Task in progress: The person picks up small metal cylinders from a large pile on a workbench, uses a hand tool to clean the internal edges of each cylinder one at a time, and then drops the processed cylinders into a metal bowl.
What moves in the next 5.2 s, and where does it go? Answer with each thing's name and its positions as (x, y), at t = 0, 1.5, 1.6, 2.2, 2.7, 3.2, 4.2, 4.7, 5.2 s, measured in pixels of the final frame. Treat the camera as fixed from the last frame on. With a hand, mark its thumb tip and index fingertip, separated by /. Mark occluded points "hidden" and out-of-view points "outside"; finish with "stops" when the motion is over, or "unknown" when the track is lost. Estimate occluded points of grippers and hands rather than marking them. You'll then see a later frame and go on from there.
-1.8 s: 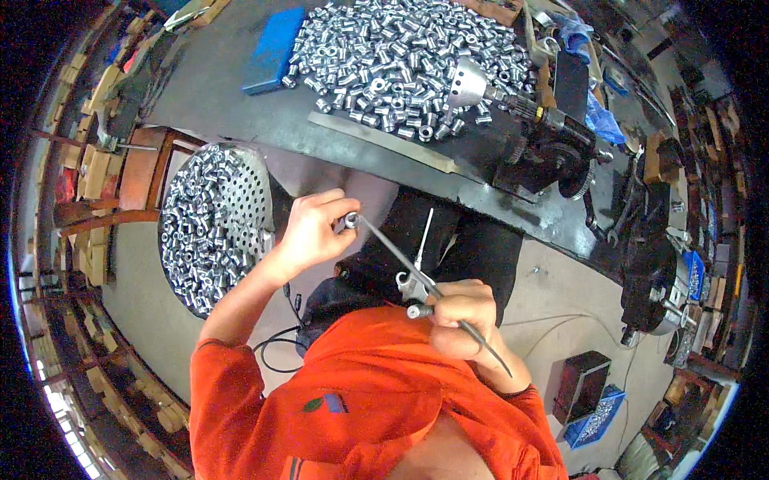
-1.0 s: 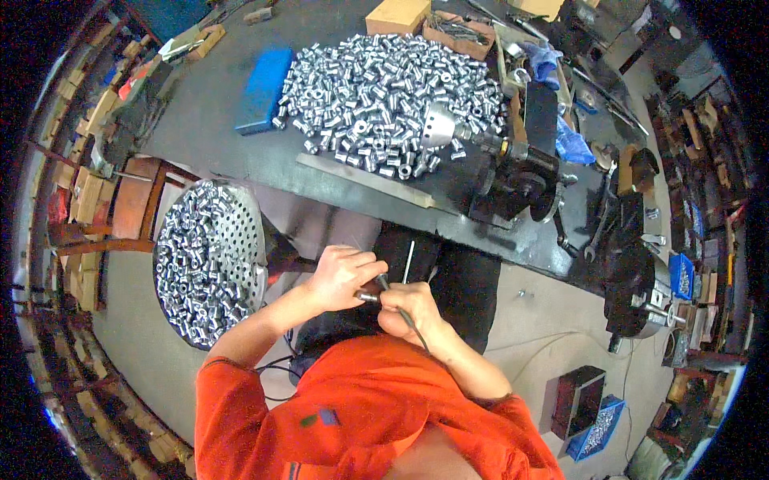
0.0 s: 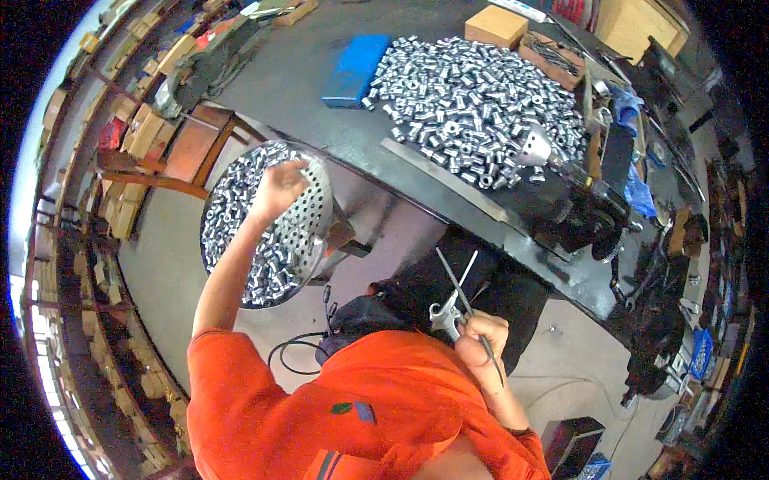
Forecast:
thin metal hand file: (471, 314) (464, 304) (458, 302) (476, 322) (465, 324) (492, 315) (469, 314) (476, 315) (463, 304)
short metal plug gauge: (461, 323) (440, 294) (435, 295) (454, 329) (438, 318) (472, 318) (462, 318) (468, 316) (444, 304)
small metal cylinder: hidden (423, 280) (423, 288) (406, 254) (412, 266) (458, 156) hidden hidden hidden
small metal cylinder: hidden hidden hidden hidden hidden hidden (284, 241) (303, 231) (377, 253)
left hand: (300, 182)/(305, 165) (413, 266)/(429, 281) (424, 284)/(427, 289) (410, 262)/(417, 248) (409, 272)/(423, 258) (459, 165)/(465, 144) (289, 250)/(285, 239) (306, 241)/(303, 227) (380, 271)/(383, 253)
right hand: (460, 336)/(474, 340) (445, 323)/(462, 322) (441, 321)/(454, 319) (457, 351)/(482, 349) (445, 339)/(467, 339) (476, 328)/(491, 342) (460, 330)/(478, 343) (468, 329)/(485, 342) (444, 327)/(468, 327)

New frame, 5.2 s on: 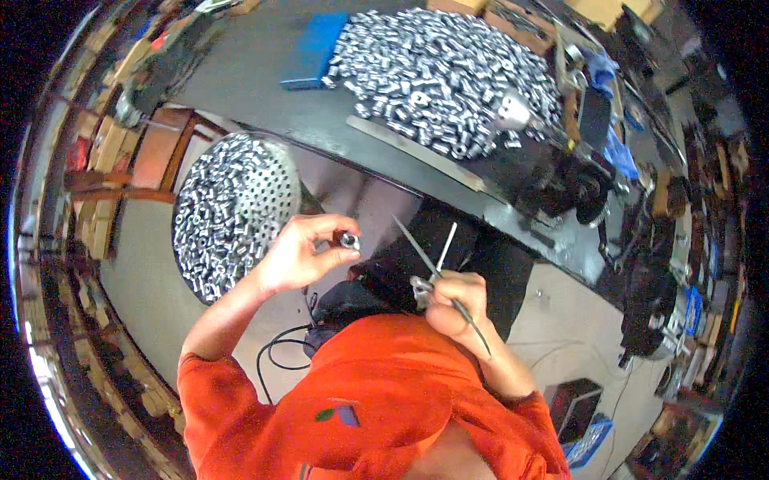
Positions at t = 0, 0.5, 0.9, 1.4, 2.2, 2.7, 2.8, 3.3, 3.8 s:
thin metal hand file: (445, 283) (434, 268) (443, 271) (465, 293) (467, 284) (453, 285) (448, 284) stops
short metal plug gauge: (424, 286) (409, 262) (420, 260) (448, 310) (450, 292) (440, 291) (436, 291) (439, 291) (426, 291)
small metal cylinder: (347, 240) (395, 257) (409, 253) (383, 208) (433, 86) hidden hidden hidden hidden
small metal cylinder: hidden hidden hidden hidden hidden hidden hidden (249, 241) (275, 215)
left hand: (353, 258)/(354, 239) (394, 265)/(406, 250) (412, 270)/(417, 256) (380, 212)/(389, 201) (435, 100)/(436, 80) (261, 178)/(266, 164) (250, 229)/(254, 213) (255, 245)/(248, 240) (280, 227)/(276, 212)
right hand: (427, 310)/(452, 306) (419, 287)/(432, 285) (425, 289)/(440, 285) (460, 322)/(486, 320) (454, 306)/(472, 312) (441, 308)/(461, 313) (439, 304)/(460, 311) (436, 309)/(457, 312) (434, 310)/(455, 312)

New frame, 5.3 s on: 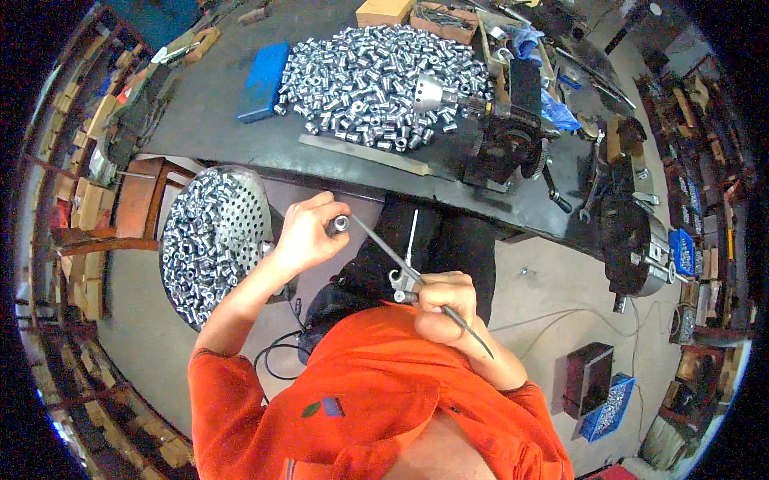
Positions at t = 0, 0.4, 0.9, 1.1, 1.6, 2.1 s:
thin metal hand file: (423, 282) (416, 294) (464, 292) (500, 310) (561, 362) (662, 395)
short metal plug gauge: (406, 296) (382, 291) (444, 294) (483, 305) (551, 341) hidden
small metal cylinder: (339, 223) (352, 240) (374, 143) hidden hidden hidden
left hand: (342, 229)/(345, 215) (353, 247)/(356, 231) (370, 149)/(373, 133) (350, 56)/(348, 41) (250, 17)/(256, 7) unknown
right hand: (413, 316)/(440, 309) (395, 314)/(417, 307) (448, 313)/(463, 317) (482, 322)/(492, 328) (549, 366)/(556, 371) (656, 380)/(657, 380)

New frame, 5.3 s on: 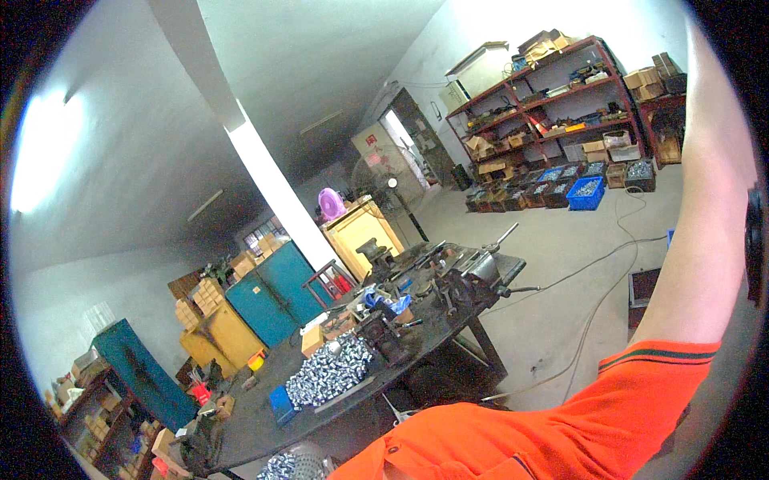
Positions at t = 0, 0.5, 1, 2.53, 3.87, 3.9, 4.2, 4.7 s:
thin metal hand file: hidden hidden (333, 124) (367, 405) (381, 408) (382, 408) (379, 411) (377, 394)
small metal cylinder: hidden hidden hidden hidden (357, 410) (356, 411) (357, 418) (347, 427)

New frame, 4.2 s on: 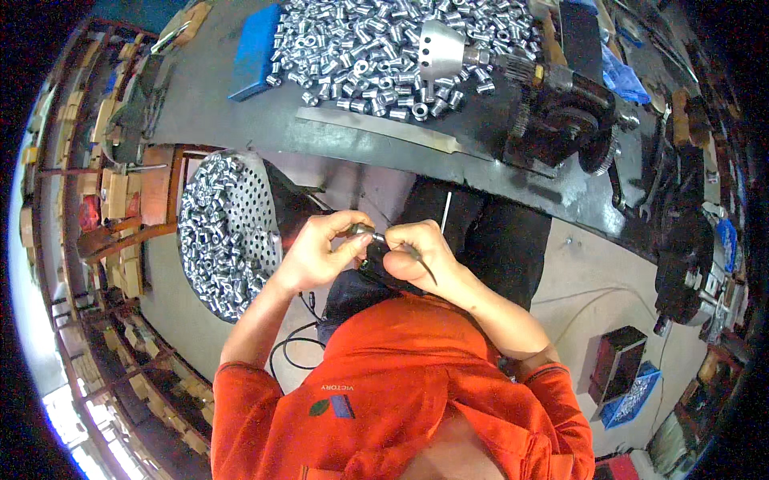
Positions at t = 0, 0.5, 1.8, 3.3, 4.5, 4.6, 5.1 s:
thin metal hand file: (408, 250) (431, 269) (440, 253) (416, 259) (420, 267) (412, 261) (432, 261)
short metal plug gauge: (379, 238) (407, 282) (421, 259) (385, 249) (381, 262) (378, 255) (407, 269)
small metal cylinder: (361, 230) (334, 211) hidden hidden hidden hidden hidden
small metal cylinder: hidden hidden hidden (367, 246) (368, 218) (379, 217) hidden
left hand: (369, 239)/(373, 232) (336, 219)/(338, 202) (249, 115)/(245, 97) (368, 256)/(377, 238) (364, 224)/(371, 205) (372, 223)/(379, 203) (303, 36)/(289, 20)
right hand: (388, 265)/(406, 256) (431, 301)/(457, 290) (424, 282)/(454, 276) (404, 276)/(411, 266) (401, 294)/(426, 274) (395, 282)/(415, 268) (414, 292)/(441, 285)

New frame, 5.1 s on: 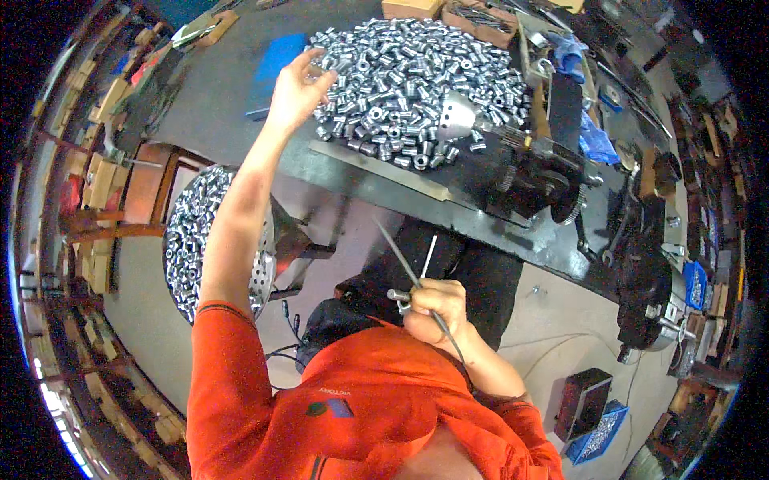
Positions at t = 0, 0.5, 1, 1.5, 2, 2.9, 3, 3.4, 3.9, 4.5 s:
thin metal hand file: (422, 290) (419, 287) (416, 298) (407, 292) (412, 292) (410, 301) (404, 294) (443, 281) (435, 284) (430, 291)
short metal plug gauge: (399, 295) (403, 295) (388, 298) (381, 283) (389, 282) (377, 296) (372, 285) (423, 285) (421, 291) (412, 293)
small metal cylinder: hidden hidden (288, 241) (363, 278) (376, 275) (363, 258) (375, 256) (345, 84) hidden hidden
left hand: (335, 72)/(324, 53) (220, 261)/(227, 244) (288, 254)/(291, 238) (363, 289)/(372, 271) (382, 292)/(387, 276) (356, 266)/(368, 247) (368, 267)/(379, 247) (349, 95)/(347, 78) (219, 230)/(225, 214) (220, 252)/(222, 242)
right hand: (404, 317)/(429, 312) (417, 305)/(434, 310) (397, 322)/(424, 314) (393, 308)/(402, 301) (399, 307)/(406, 300) (395, 321)/(417, 310) (390, 312)/(411, 302) (429, 306)/(453, 306) (430, 305)/(449, 308) (420, 313)/(440, 313)

